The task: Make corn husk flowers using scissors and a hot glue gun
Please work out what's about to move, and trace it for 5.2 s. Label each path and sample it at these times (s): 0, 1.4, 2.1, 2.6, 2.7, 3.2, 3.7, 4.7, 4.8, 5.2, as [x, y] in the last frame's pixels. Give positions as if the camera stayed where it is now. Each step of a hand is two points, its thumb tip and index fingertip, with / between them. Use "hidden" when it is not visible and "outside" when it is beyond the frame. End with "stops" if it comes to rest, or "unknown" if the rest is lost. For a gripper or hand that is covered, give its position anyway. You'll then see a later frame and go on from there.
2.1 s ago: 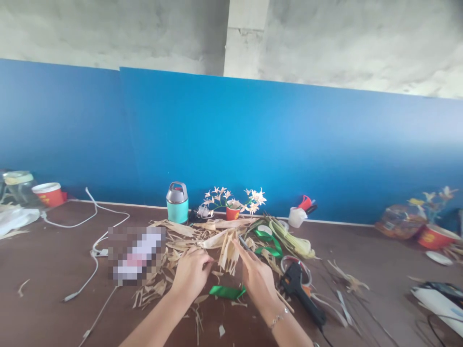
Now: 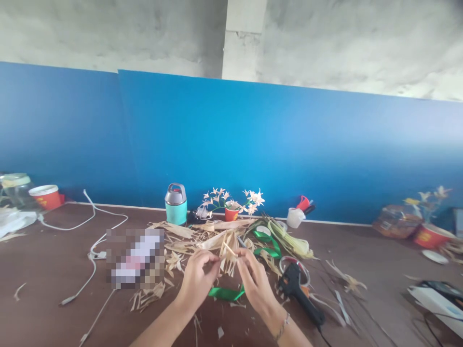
thin wooden stick: [255, 276] [254, 277] [244, 283] [245, 283] [246, 284] [251, 279] [250, 280] [261, 271] [262, 273] [262, 282]
left hand: [219, 261]/[221, 267] [224, 265]/[224, 274] [217, 265]/[216, 272] [215, 265]/[214, 274] [216, 265]/[213, 275] [220, 258]/[220, 266] [220, 263]/[218, 274] [213, 256]/[215, 262] [210, 258]/[212, 265] [205, 267]/[207, 273]
right hand: [238, 261]/[233, 260] [236, 261]/[231, 259] [233, 280]/[215, 256] [235, 280]/[215, 253] [234, 280]/[216, 253] [231, 267]/[226, 246] [236, 277]/[217, 256] [253, 271]/[241, 251] [248, 271]/[235, 260] [241, 275]/[229, 260]

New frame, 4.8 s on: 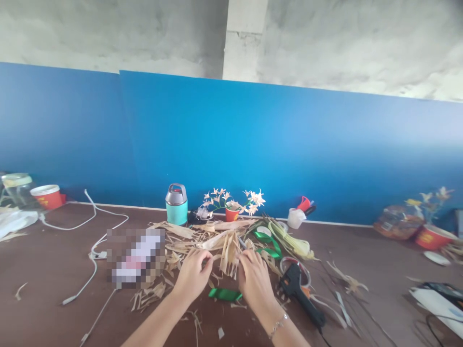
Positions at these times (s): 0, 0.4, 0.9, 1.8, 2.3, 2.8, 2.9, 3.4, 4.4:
thin wooden stick: [263, 274] [263, 283] stops
long narrow corn husk strip: hidden hidden hidden hidden hidden [260, 224] [257, 227] [223, 269] [222, 266]
left hand: [210, 259]/[213, 266] [206, 267]/[208, 273] [197, 243]/[196, 248] [226, 274]/[217, 282] [233, 289]/[226, 290] [223, 269]/[223, 278] [220, 262]/[219, 272] stops
right hand: [248, 271]/[235, 260] [242, 276]/[229, 260] [229, 285]/[228, 295] [252, 237]/[248, 239] [251, 228]/[248, 232] [270, 210]/[268, 214] [267, 212]/[265, 218] [227, 239]/[227, 251] [225, 266]/[225, 272]

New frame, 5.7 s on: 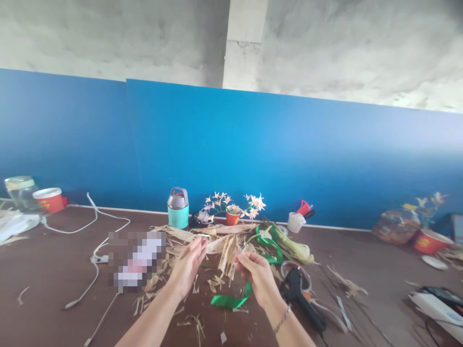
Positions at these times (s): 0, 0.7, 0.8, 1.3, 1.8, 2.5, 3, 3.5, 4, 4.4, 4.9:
long narrow corn husk strip: [237, 256] [227, 271] [228, 271] [233, 272] [235, 269] [227, 273] [230, 283] [230, 290] [230, 291] [227, 292] [227, 293]
left hand: [201, 246]/[201, 240] [234, 273]/[229, 282] [234, 271]/[231, 284] [237, 280]/[227, 286] [229, 275]/[224, 282] [222, 263]/[219, 269] [232, 275]/[227, 284] [236, 283]/[228, 290] [228, 277]/[226, 285] [222, 279]/[221, 288] [219, 278]/[218, 285]
right hand: [238, 254]/[237, 261] [228, 263]/[235, 273] [229, 262]/[236, 273] [235, 256]/[234, 267] [242, 250]/[248, 265] [223, 275]/[224, 269] [228, 265]/[226, 271] [228, 270]/[230, 279] [227, 272]/[229, 279] [225, 272]/[230, 283] [228, 276]/[223, 278]

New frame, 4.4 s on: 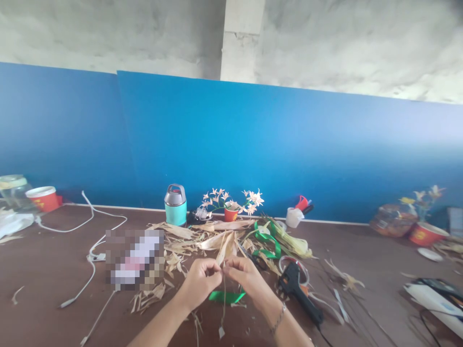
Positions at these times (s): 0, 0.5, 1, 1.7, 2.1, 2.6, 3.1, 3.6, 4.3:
long narrow corn husk strip: [225, 288] [225, 289] [254, 256] [216, 271] [218, 276] [219, 267] [220, 263] [222, 265] [223, 267]
left hand: [220, 276]/[218, 284] [216, 274]/[216, 281] [189, 240]/[190, 246] [212, 254]/[207, 261] [218, 263]/[211, 265] [216, 258]/[211, 264] [220, 257]/[222, 260] [222, 264]/[215, 272] [220, 268]/[223, 272]
right hand: [223, 268]/[227, 279] [225, 272]/[221, 274] [262, 244]/[263, 248] [234, 255]/[235, 255] [233, 255]/[238, 259] [217, 268]/[221, 278] [222, 259]/[222, 277] [230, 261]/[229, 269] [226, 258]/[228, 270]

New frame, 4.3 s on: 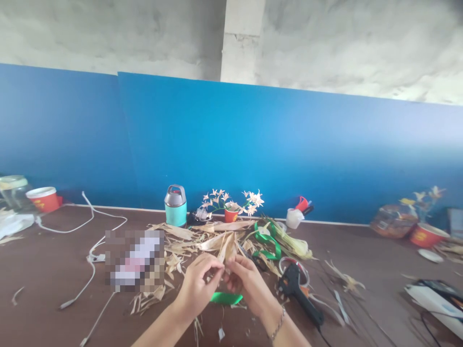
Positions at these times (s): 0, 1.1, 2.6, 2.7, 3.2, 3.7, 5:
left hand: [220, 269]/[223, 273] [221, 265]/[225, 262] [219, 267]/[223, 268] [219, 267]/[223, 268] [221, 267]/[224, 275] [220, 268]/[223, 274] [225, 265]/[218, 275]
right hand: [226, 259]/[228, 271] [228, 267]/[226, 273] [225, 261]/[227, 272] [225, 260]/[227, 272] [227, 271]/[219, 267] [232, 273]/[226, 270] [224, 267]/[222, 255]

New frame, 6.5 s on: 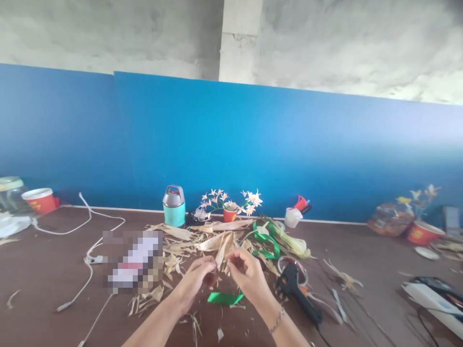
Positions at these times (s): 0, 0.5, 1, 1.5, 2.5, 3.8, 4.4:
long narrow corn husk strip: [222, 264] [224, 263] [221, 250] [222, 261] [221, 256] [225, 262] [220, 264]
left hand: [215, 266]/[211, 275] [215, 266]/[212, 275] [206, 253]/[209, 255] [218, 266]/[220, 269] [219, 257]/[222, 266] [224, 264]/[226, 261] [221, 262]/[219, 270]
right hand: [230, 263]/[227, 261] [233, 258]/[230, 262] [236, 253]/[234, 258] [229, 263]/[224, 268] [228, 261]/[224, 257] [231, 258]/[228, 267] [224, 266]/[223, 270]

